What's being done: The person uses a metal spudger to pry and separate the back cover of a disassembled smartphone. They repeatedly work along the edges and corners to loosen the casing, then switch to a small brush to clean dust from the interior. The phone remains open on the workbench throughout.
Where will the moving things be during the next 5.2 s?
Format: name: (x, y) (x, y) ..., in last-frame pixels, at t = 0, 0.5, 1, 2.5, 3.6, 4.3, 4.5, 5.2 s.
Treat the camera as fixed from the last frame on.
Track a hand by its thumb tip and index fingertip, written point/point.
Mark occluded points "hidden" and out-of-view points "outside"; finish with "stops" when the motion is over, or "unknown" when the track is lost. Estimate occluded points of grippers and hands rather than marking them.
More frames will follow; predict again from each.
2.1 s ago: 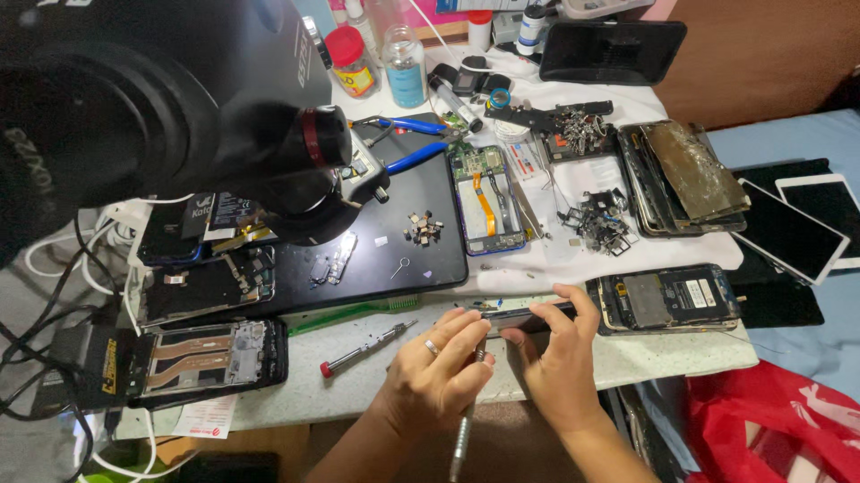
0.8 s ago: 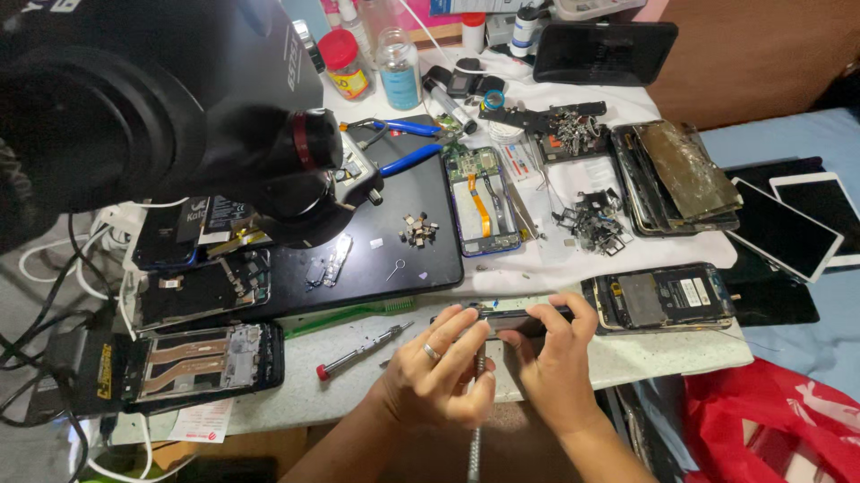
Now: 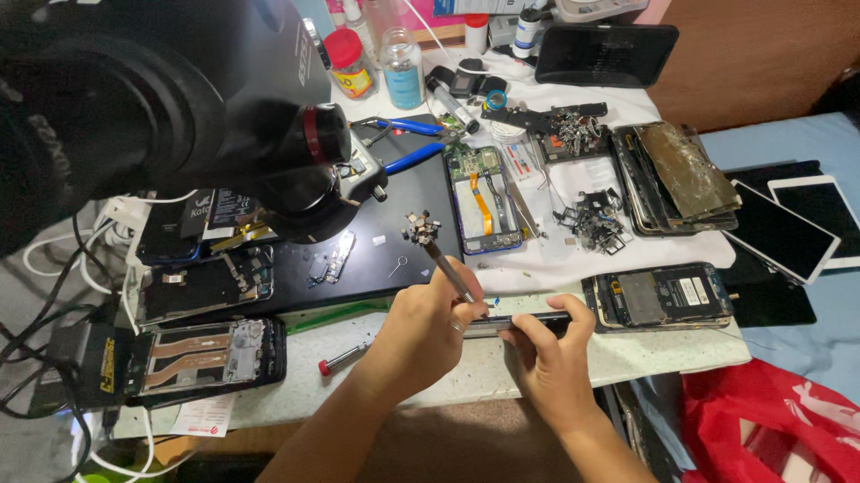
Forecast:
metal spudger: (453, 278) (483, 418) (438, 345) (443, 404) (449, 396) (448, 294) (450, 387) (445, 383)
left hand: (476, 306)/(468, 292) (483, 362)/(486, 380) (471, 337)/(469, 328) (477, 358)/(464, 358) (468, 365)/(469, 359) (473, 318)/(468, 309) (469, 357)/(479, 350) (470, 356)/(478, 348)

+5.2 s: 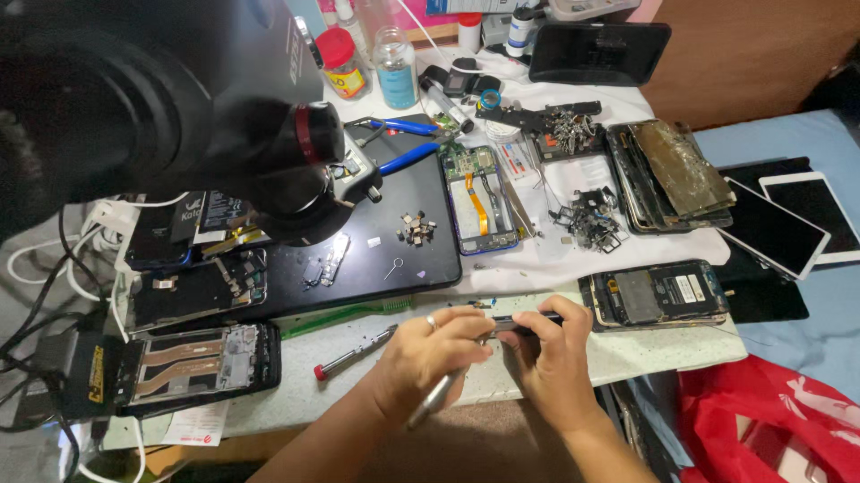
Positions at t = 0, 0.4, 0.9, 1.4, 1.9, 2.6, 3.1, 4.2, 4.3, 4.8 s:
dark smartphone with loose back cover: (500, 325) (501, 322) (502, 325) (502, 324) (503, 321) (495, 327) (496, 333) (482, 351) (481, 338) (476, 332)
metal spudger: (442, 385) (465, 367) (477, 314) (468, 309) (493, 420) (470, 268) (469, 327) (465, 322) (463, 308) (470, 302)
left hand: (466, 358)/(475, 349) (473, 357)/(491, 342) (479, 333)/(499, 327) (477, 327)/(495, 322) (505, 357)/(496, 363) (487, 310)/(484, 286) (481, 350)/(494, 343) (461, 341)/(479, 339) (460, 329)/(474, 318) (468, 325)/(473, 312)
right hand: (506, 333)/(522, 313) (505, 332)/(523, 312) (508, 334)/(522, 313) (508, 334)/(524, 312) (506, 335)/(524, 312) (507, 335)/(522, 314) (498, 340)/(529, 325) (442, 419)/(427, 399) (430, 401)/(415, 378) (408, 396)/(391, 368)

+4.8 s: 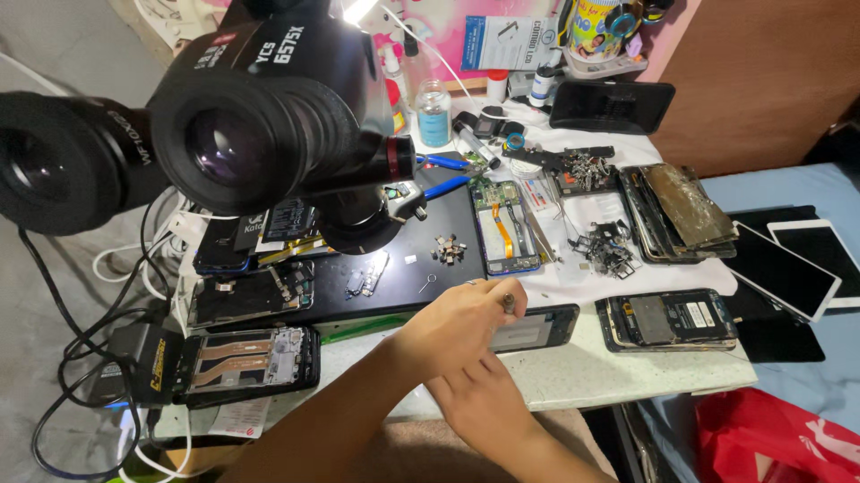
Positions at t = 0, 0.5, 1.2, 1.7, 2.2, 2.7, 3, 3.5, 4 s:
dark smartphone with loose back cover: (513, 333) (511, 324) (523, 312) (527, 319) (525, 318) (525, 320) (521, 323) stops
metal spudger: (508, 306) (470, 337) (478, 365) (474, 371) (476, 371) (477, 368) (474, 365) (467, 329) (470, 330)
small silver-handled brush: hidden (575, 351) (605, 342) (579, 341) (561, 440) (645, 409) (620, 321) (593, 311) (589, 322)
left hand: (506, 326)/(511, 314) (488, 337)/(491, 327) (507, 336)/(501, 331) (511, 340)/(501, 336) (510, 341)/(502, 338) (513, 343)/(503, 335) (509, 342)/(503, 337) (502, 328)/(492, 318) (501, 328)/(493, 318)
right hand: (446, 395)/(431, 368) (589, 348)/(610, 329) (683, 331)/(604, 319) (584, 316)/(599, 275) (572, 429)/(546, 395) (588, 417)/(563, 412) (575, 332)/(574, 319) (544, 327)/(550, 321) (537, 331)/(543, 325)

